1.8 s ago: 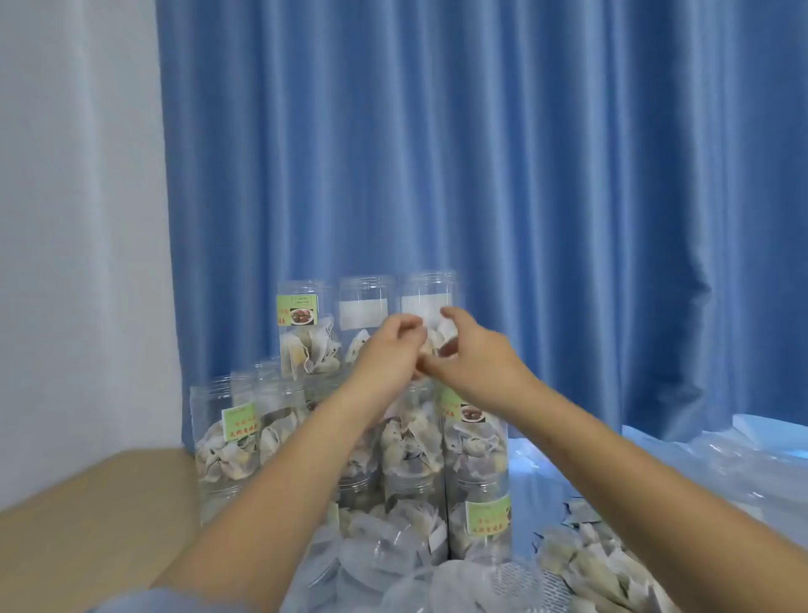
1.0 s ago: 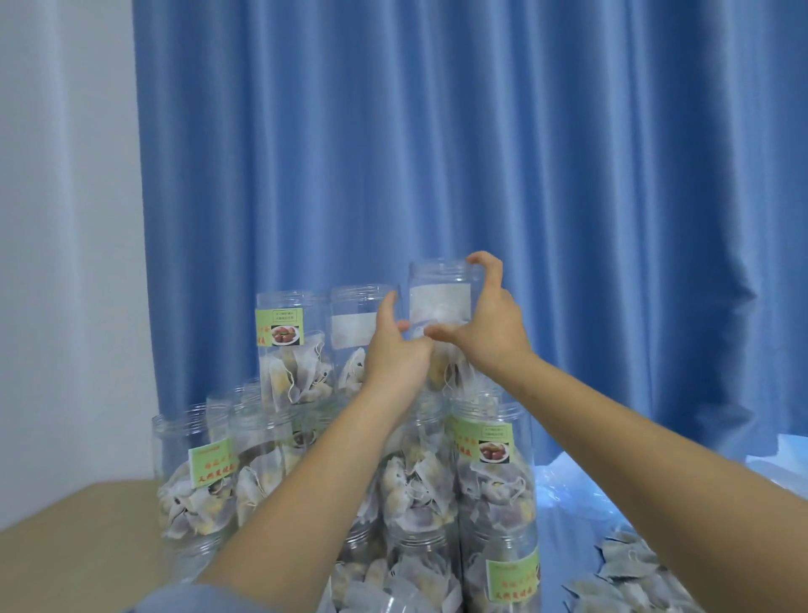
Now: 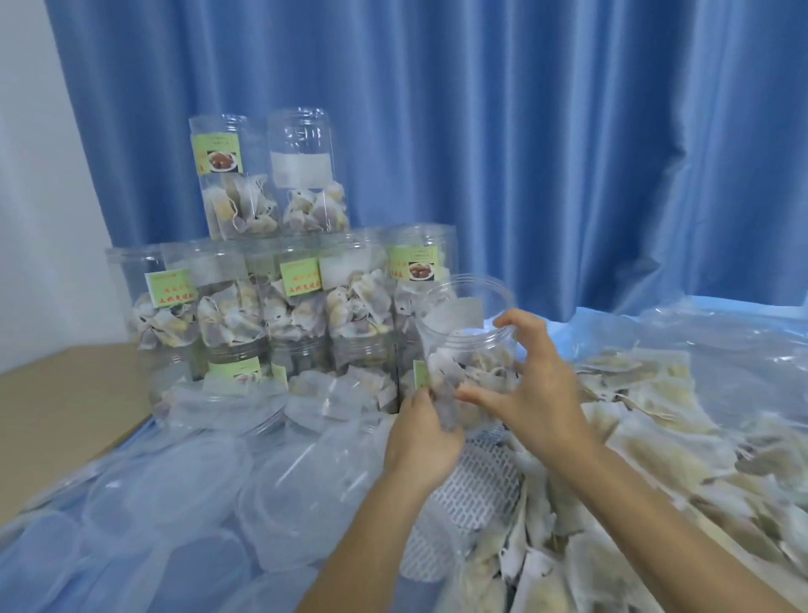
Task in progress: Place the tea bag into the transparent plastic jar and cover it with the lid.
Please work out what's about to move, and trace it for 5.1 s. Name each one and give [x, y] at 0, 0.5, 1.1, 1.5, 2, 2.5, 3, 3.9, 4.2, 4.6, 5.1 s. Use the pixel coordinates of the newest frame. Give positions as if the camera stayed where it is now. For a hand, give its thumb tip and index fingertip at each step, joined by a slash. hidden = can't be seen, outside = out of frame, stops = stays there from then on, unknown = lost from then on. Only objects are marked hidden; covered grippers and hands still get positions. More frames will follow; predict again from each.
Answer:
clear plastic jar of tea bags: [467, 350] [410, 381] [419, 388] [419, 390] [419, 390] [399, 386] [398, 384] [418, 386] [432, 386] stops
white tea bag: hidden hidden hidden [496, 406] [432, 332] [417, 380] [416, 372] [437, 383] hidden hidden hidden
round printed seal liner: hidden hidden hidden hidden hidden [466, 429] [487, 394] [517, 328] [520, 335] [490, 343] [432, 358]
clear plastic jar lid: hidden hidden hidden hidden hidden hidden hidden [494, 379] [497, 401] [444, 405] [416, 396]
left hand: [455, 421]/[444, 391] [451, 426]/[380, 375] [455, 424]/[391, 393] [455, 425]/[394, 395] [460, 428]/[396, 396] [436, 417]/[357, 372] [432, 416]/[354, 374] [445, 421]/[382, 372] [433, 419]/[385, 386] [428, 364]/[437, 385] [404, 381]/[414, 383]
right hand: [452, 396]/[486, 325] [434, 388]/[449, 330] [530, 433]/[528, 414] [495, 381]/[485, 369] [456, 320]/[441, 303] [484, 433]/[495, 431] [510, 394]/[489, 359] [527, 350]/[526, 343] [528, 357]/[527, 353] [487, 364]/[477, 359] [456, 367]/[440, 347]

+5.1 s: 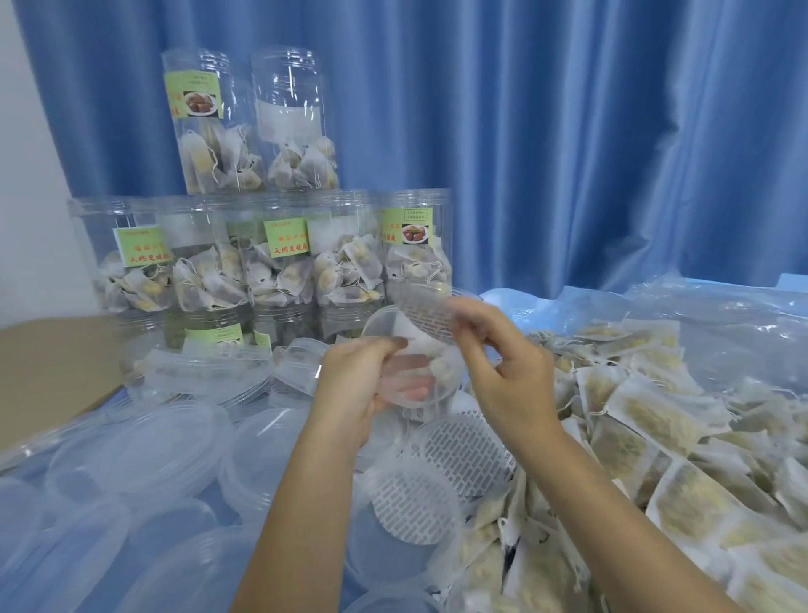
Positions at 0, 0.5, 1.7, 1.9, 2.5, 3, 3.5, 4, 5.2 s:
clear plastic jar of tea bags: [423, 344] [423, 344] [423, 344] [423, 344] [432, 340] [398, 301] [340, 357] [344, 372] [391, 347]
round printed seal liner: [432, 312] [399, 341] [471, 334] [482, 325] [490, 329] [484, 299] [412, 343] [413, 364] [447, 309]
clear plastic jar lid: [412, 356] [396, 342] [450, 333] [467, 323] [475, 328] [463, 299] [400, 338] [405, 356] [430, 309]
left hand: [399, 341]/[409, 344] [373, 296]/[402, 314] [462, 312]/[497, 316] [422, 317]/[417, 278] [480, 371]/[395, 313] [428, 354]/[375, 240] [338, 442]/[333, 302] [340, 443]/[351, 305] [410, 416]/[392, 284]
right hand: [456, 323]/[440, 300] [390, 377]/[385, 346] [487, 308]/[457, 326] [486, 308]/[450, 306] [483, 312]/[502, 277] [464, 298]/[506, 226] [399, 393]/[402, 268] [396, 392]/[400, 287] [411, 306]/[431, 249]

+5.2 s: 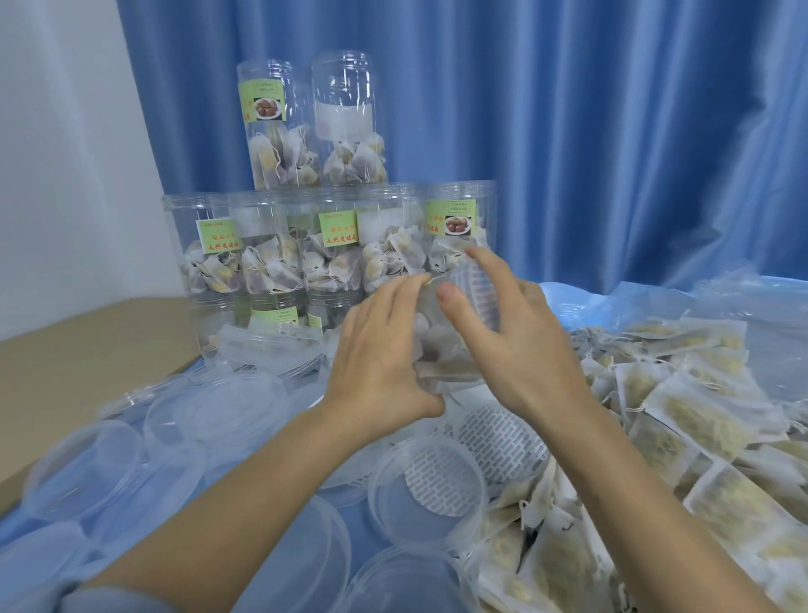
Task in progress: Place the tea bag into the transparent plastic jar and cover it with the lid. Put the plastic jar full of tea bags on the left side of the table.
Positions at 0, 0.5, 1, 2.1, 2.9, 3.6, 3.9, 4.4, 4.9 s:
clear plastic jar of tea bags: [432, 335] [334, 300] [120, 343] [129, 277] stops
clear plastic jar of tea bags: [348, 120] [348, 120] [348, 120] [348, 120] [354, 125] [371, 117] [372, 107] [419, 287] [425, 344]
round printed seal liner: [477, 297] [269, 210] outside hidden hidden hidden hidden hidden hidden
clear plastic jar lid: [475, 301] [349, 229] [138, 268] [124, 252] stops
left hand: [441, 396]/[429, 273] [302, 344]/[252, 248] outside [22, 322]/[24, 296] [321, 147]/[301, 102] [374, 152]/[319, 84] [375, 150]/[306, 60] [421, 343]/[345, 230] [410, 382]/[367, 326]
right hand: [441, 292]/[465, 241] [242, 323]/[293, 262] outside [6, 312]/[45, 295] [311, 112]/[357, 83] [347, 128]/[410, 85] [334, 103]/[422, 52] [375, 323]/[417, 271] [397, 373]/[433, 321]

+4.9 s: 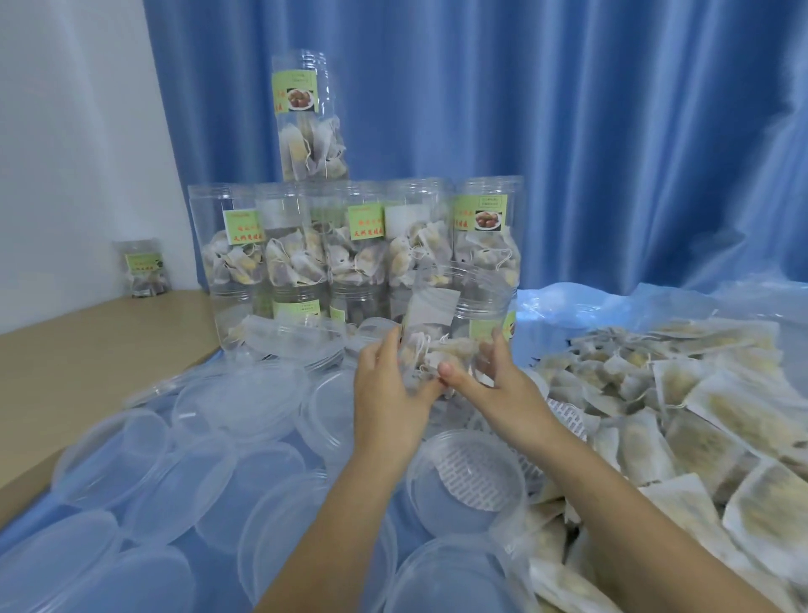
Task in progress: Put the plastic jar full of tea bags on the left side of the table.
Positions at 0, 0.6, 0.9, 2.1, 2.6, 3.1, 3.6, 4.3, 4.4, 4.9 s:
clear plastic jar of tea bags: [452, 339] [453, 350] [458, 346] [453, 347] [473, 349] [476, 335] [503, 330] [530, 315] stops
white tea bag: hidden hidden hidden [450, 343] [470, 354] [480, 336] [502, 339] hidden hidden hidden
round printed seal liner: hidden hidden hidden [536, 443] [536, 443] [536, 443] [541, 437] [454, 295] [454, 271] [452, 341]
clear plastic jar lid: hidden hidden hidden [535, 445] [535, 445] [535, 445] [541, 438] [475, 382] [466, 373] [424, 347]
left hand: [444, 375]/[399, 318] [480, 387]/[429, 353] [486, 394]/[425, 343] [471, 383]/[402, 325] [469, 384]/[417, 329] [481, 361]/[451, 339] [493, 352]/[460, 334] [466, 349]/[443, 336] [455, 364]/[445, 345] [390, 324]/[419, 328]
right hand: [437, 364]/[467, 314] [496, 332]/[482, 338] [568, 402]/[571, 387] [505, 271]/[509, 268] [503, 386]/[528, 382] [540, 371]/[520, 365] [558, 391]/[529, 384] [481, 334]/[477, 311] [456, 340]/[458, 301] [470, 339]/[475, 301]

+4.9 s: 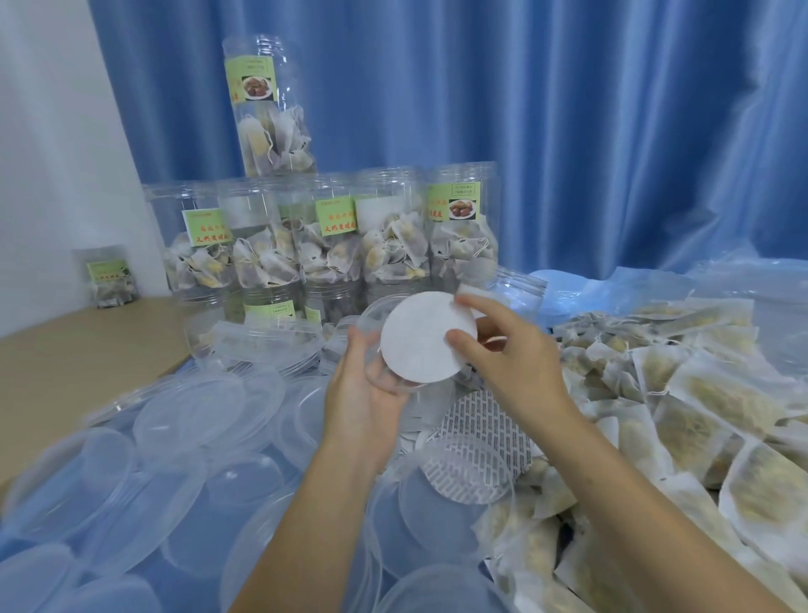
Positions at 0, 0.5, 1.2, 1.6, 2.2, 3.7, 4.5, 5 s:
clear plastic jar of tea bags: [502, 303] [502, 303] [485, 311] [468, 284] [409, 306] [397, 343] [386, 301] [196, 331]
round printed seal liner: [428, 336] [427, 324] [580, 258] [603, 248] [484, 281] [434, 333] [358, 214] outside
clear plastic jar lid: [399, 344] [425, 323] [544, 263] [568, 253] [450, 291] [456, 327] [383, 233] [190, 247]
left hand: [363, 321]/[395, 324] [422, 328]/[408, 298] [526, 337]/[455, 296] [523, 305]/[438, 258] [439, 354]/[385, 256] [408, 397]/[370, 303] [399, 319]/[345, 286] [52, 364]/[33, 291]
right hand: [447, 332]/[452, 293] [435, 329]/[432, 305] [579, 260]/[578, 231] [605, 250]/[612, 229] [450, 295]/[469, 238] [410, 322]/[439, 266] [351, 316]/[383, 271] outside/[58, 294]

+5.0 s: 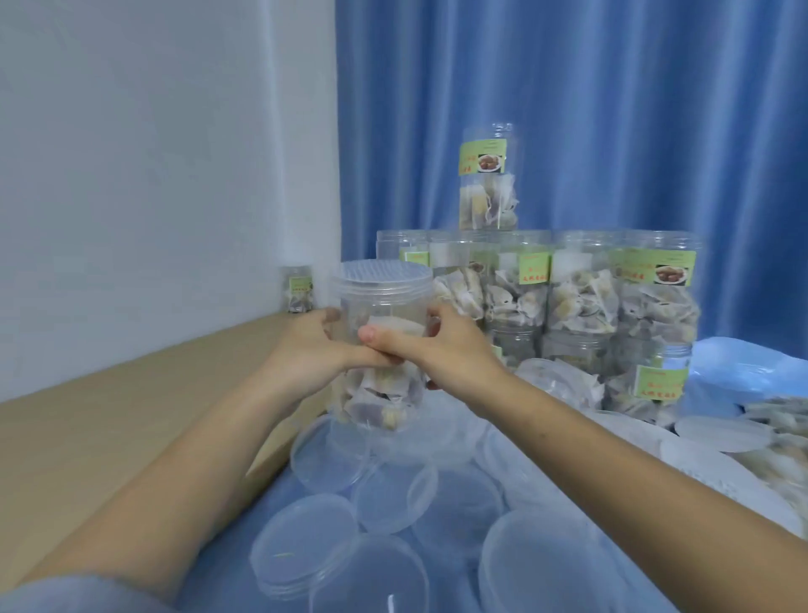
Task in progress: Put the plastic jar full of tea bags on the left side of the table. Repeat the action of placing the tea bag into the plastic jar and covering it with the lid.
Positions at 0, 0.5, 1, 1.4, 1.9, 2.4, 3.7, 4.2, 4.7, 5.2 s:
clear plastic jar of tea bags: [383, 346] [286, 396] [322, 289] stops
clear plastic jar of tea bags: [487, 177] [487, 177] [487, 177] [487, 177] [487, 177] [490, 178] [653, 368] [689, 399] [692, 404] [695, 402]
round printed seal liner: [383, 270] [232, 329] hidden hidden hidden hidden hidden hidden hidden hidden
clear plastic jar lid: [383, 277] [285, 336] [319, 271] stops
left hand: [403, 370]/[371, 315] [251, 394]/[229, 377] [276, 382]/[274, 349] [312, 343]/[314, 319] [454, 226]/[461, 211] [485, 183]/[428, 177] [689, 427]/[643, 364] [717, 437]/[682, 397] [711, 442]/[676, 389] [666, 451]/[655, 406]
right hand: [362, 337]/[393, 320] [194, 380]/[256, 362] [319, 353]/[333, 334] [302, 328]/[310, 326] [458, 206]/[458, 191] [486, 178]/[525, 171] [682, 415]/[697, 340] [703, 446]/[738, 366] [700, 445]/[726, 409] [695, 452]/[711, 471]

